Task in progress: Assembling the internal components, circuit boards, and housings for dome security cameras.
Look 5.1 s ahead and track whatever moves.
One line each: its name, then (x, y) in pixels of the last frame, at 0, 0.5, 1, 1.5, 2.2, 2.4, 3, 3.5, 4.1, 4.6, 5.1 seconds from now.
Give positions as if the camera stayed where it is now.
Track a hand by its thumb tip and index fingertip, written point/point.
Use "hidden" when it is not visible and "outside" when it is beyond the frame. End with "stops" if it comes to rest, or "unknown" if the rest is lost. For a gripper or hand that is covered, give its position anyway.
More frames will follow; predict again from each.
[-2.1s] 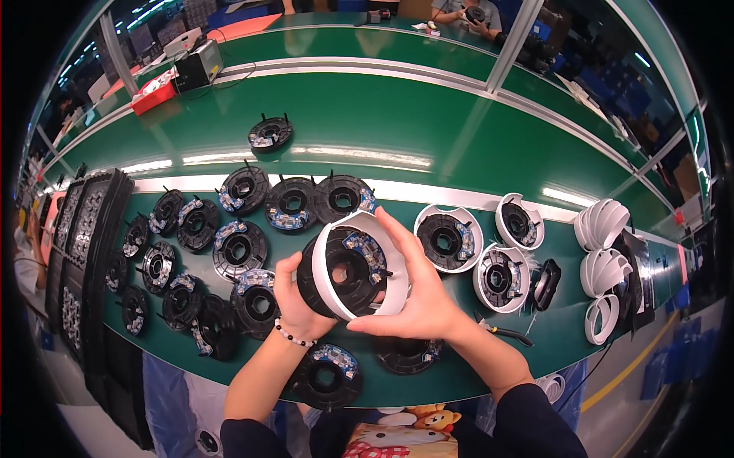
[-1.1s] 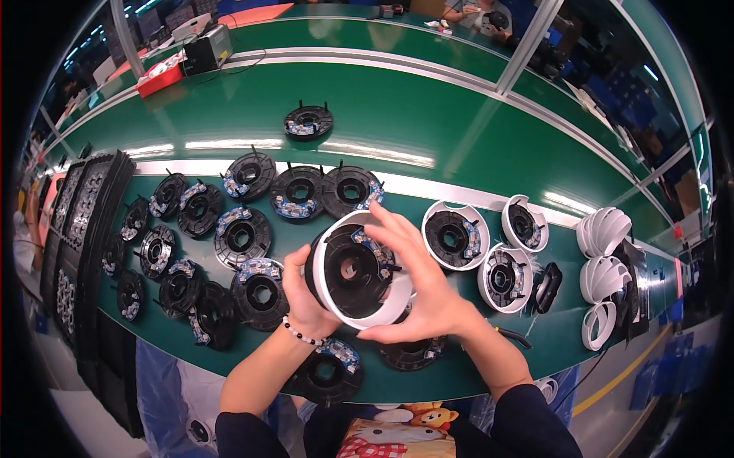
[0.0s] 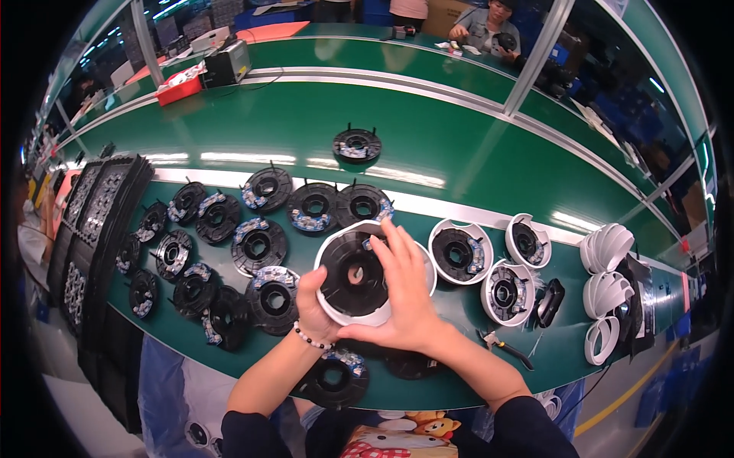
black round base plate with blue circuit board: (357, 276) (353, 312) (340, 320) (331, 312) (331, 305) stops
white ring housing: (361, 276) (357, 310) (338, 319) (332, 309) stops
black round base plate with blue circuit board: (357, 145) (357, 145) (357, 145) (357, 145) (428, 155) (430, 156) (335, 158) (312, 257) (304, 252) (299, 249) (297, 249)
white ring housing: (602, 340) (602, 340) (602, 340) (602, 340) (602, 340) (602, 340) (602, 340) (602, 340) (601, 336) (618, 352) (558, 347)
left hand: (314, 262)/(358, 240) (273, 216)/(323, 216) (304, 236)/(311, 226) (298, 269)/(295, 257) (279, 245)/(270, 244) (276, 231)/(269, 232) (227, 217)/(273, 196) (254, 232)/(302, 203) unknown
right hand: (347, 329)/(376, 239) (381, 343)/(365, 331) (351, 348)/(348, 330) (349, 344)/(329, 324) (418, 185)/(418, 165) (433, 179)/(430, 172) (361, 215)/(351, 197) (405, 294)/(405, 278) (582, 347)/(587, 345) (609, 342)/(608, 348) (540, 339)/(553, 341)

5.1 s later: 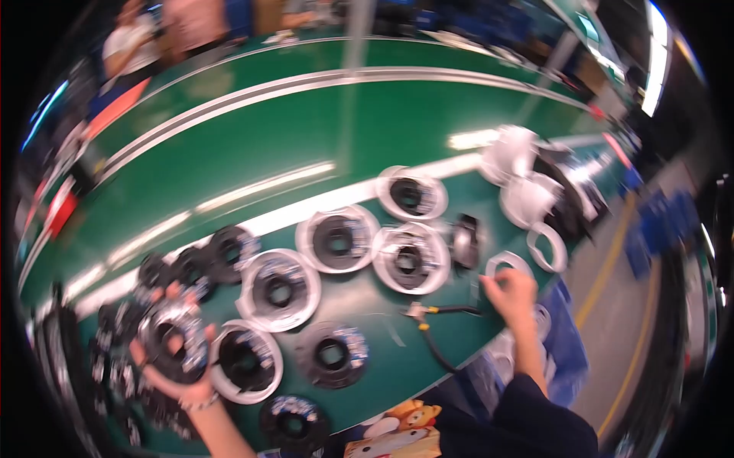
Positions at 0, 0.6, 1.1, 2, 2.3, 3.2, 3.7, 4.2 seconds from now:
black round base plate with blue circuit board: (175, 341) (172, 342) (156, 367) (207, 328) (221, 340) (216, 349) (220, 346) (224, 350)
white ring housing: (509, 278) (531, 258) (209, 360) (232, 320) (228, 337) (236, 342) stops
left hand: (137, 341)/(157, 290) (132, 346)/(156, 282) (150, 401)/(132, 313) (183, 337)/(183, 288) (182, 335)/(212, 293) (174, 333)/(220, 297) (177, 344)/(225, 300) (192, 354)/(220, 305)
right hand: (486, 280)/(501, 276) (522, 291)/(543, 218) (234, 416)/(207, 289) (251, 370)/(232, 244) (251, 389)/(213, 276) (267, 387)/(206, 301) (274, 383)/(207, 297) (261, 392)/(211, 304)

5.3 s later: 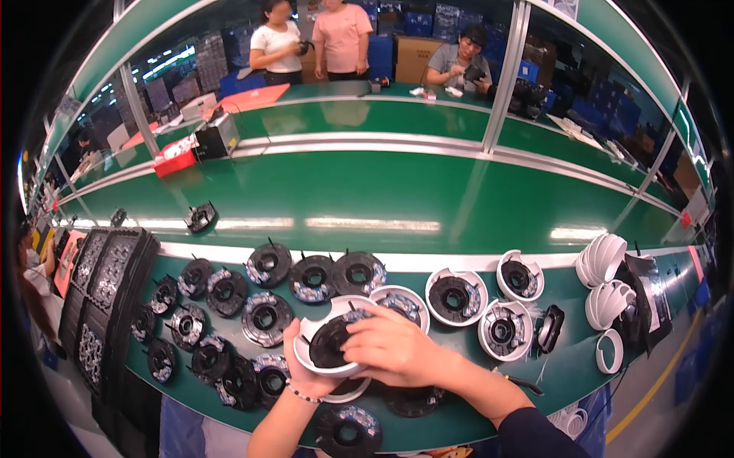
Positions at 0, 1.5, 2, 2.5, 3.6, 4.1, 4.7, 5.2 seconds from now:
black round base plate with blue circuit board: (338, 340) (344, 338) (350, 350) (349, 333) (376, 353) (530, 357) (576, 351) (575, 351)
white ring housing: (339, 338) (349, 340) (350, 346) (349, 336) (377, 355) (534, 357) (578, 350) (576, 351)
left hand: (292, 318)/(340, 306) (290, 330)/(316, 298) (349, 378)/(320, 335) (331, 370)/(303, 306) (338, 351)/(354, 307) (328, 345)/(353, 317) (327, 338)/(352, 316) (328, 334)/(345, 316)
right hand: (361, 371)/(349, 355) (371, 361)/(357, 337) (372, 366)/(364, 328) (374, 356)/(363, 325) (409, 341)/(400, 318) (549, 357)/(547, 340) (587, 361)/(583, 361) (600, 371)/(609, 363)

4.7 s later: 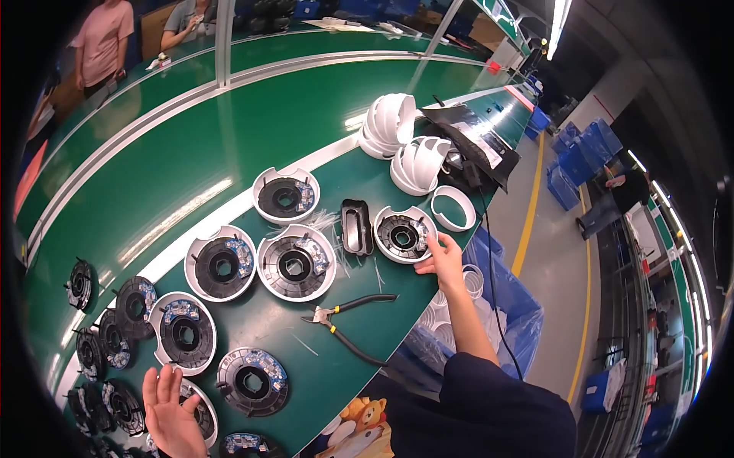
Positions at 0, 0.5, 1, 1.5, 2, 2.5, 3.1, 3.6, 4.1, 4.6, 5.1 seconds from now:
black round base plate with blue circuit board: (253, 381) (253, 381) (253, 381) (253, 381) (253, 381) (279, 379) (225, 354) (206, 371) (201, 375) (188, 386) (182, 394)
white ring housing: (453, 208) (453, 208) (446, 217) (332, 345) (328, 351) (332, 345) (239, 354) (217, 364) (201, 384) (197, 383) (188, 391)
left hand: (148, 406)/(150, 366) (146, 400)/(147, 368) (244, 392)/(236, 365) (273, 389)/(255, 355) (273, 394)/(253, 372) (274, 382)/(266, 363) (189, 366)/(198, 327) (156, 356)/(192, 323) (156, 368)/(179, 330) (138, 386)/(178, 341) (159, 408)/(172, 350)
right hand: (431, 233)/(428, 234) (457, 231)/(462, 219) (443, 249)/(445, 247) (340, 386)/(325, 355) (362, 379)/(303, 331) (364, 373)/(309, 324) (262, 413)/(240, 300) (254, 426)/(213, 300) (236, 427)/(189, 337) (233, 424)/(174, 337) (225, 430)/(170, 348)

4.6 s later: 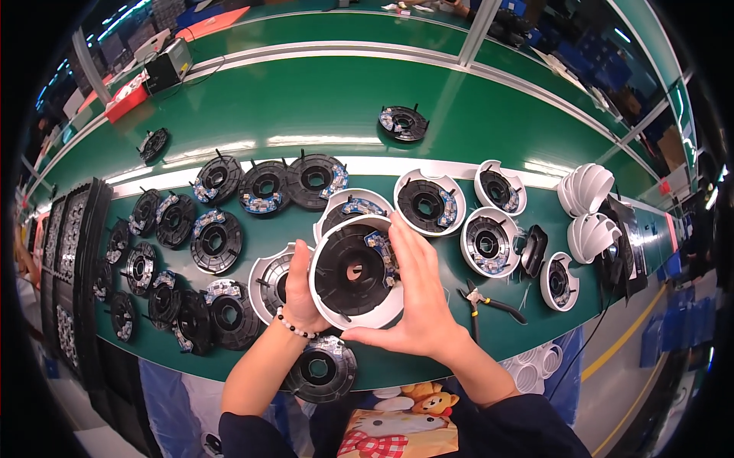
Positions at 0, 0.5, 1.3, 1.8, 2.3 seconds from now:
black round base plate with blue circuit board: (354, 270) (350, 272) (354, 277) (385, 292) (426, 283)
white ring housing: (359, 274) (352, 274) (354, 273) (388, 296) (424, 282)
left hand: (283, 236)/(360, 230) (306, 267)/(357, 233) (297, 235)/(351, 229) (345, 256)/(379, 246) (332, 260)/(358, 235)
right hand: (354, 329)/(395, 224) (343, 329)/(385, 229) (383, 301)/(372, 289) (419, 321)/(413, 310) (429, 317)/(424, 307)

